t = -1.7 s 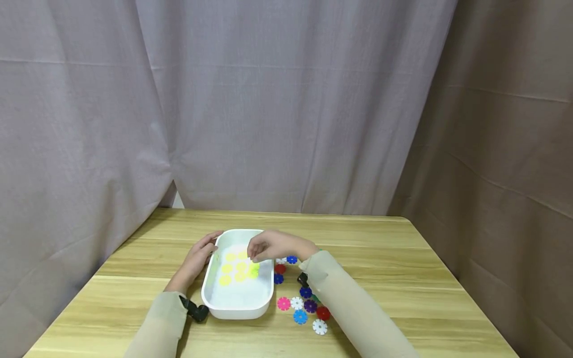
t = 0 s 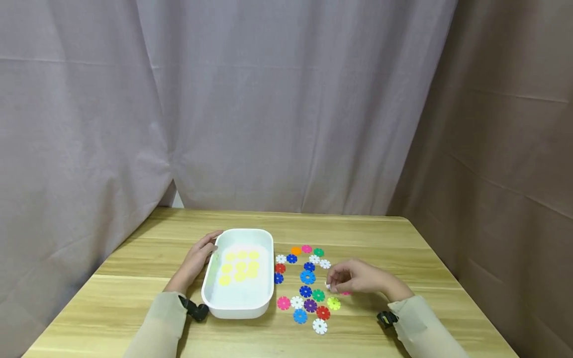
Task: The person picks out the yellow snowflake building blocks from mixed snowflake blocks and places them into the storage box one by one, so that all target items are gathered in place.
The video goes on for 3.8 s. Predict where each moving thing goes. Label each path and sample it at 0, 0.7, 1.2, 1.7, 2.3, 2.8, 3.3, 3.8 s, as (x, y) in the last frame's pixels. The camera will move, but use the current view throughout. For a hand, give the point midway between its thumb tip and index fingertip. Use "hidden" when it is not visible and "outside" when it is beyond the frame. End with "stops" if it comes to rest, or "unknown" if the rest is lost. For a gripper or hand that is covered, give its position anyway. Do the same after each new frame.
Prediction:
yellow snowflake block: (334, 303) (333, 303) (333, 301) (332, 299) (332, 299) (331, 293) (313, 284) (279, 263)
right hand: (340, 287) (345, 297) (344, 299) (344, 298) (344, 294) (340, 288) (324, 279) (289, 260)

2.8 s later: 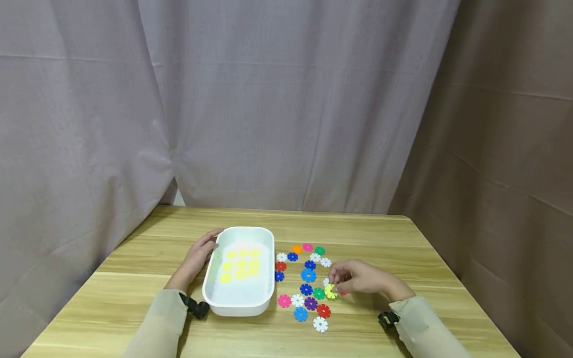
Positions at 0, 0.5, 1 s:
yellow snowflake block: (331, 291) (314, 283) (279, 262)
right hand: (341, 286) (324, 278) (290, 258)

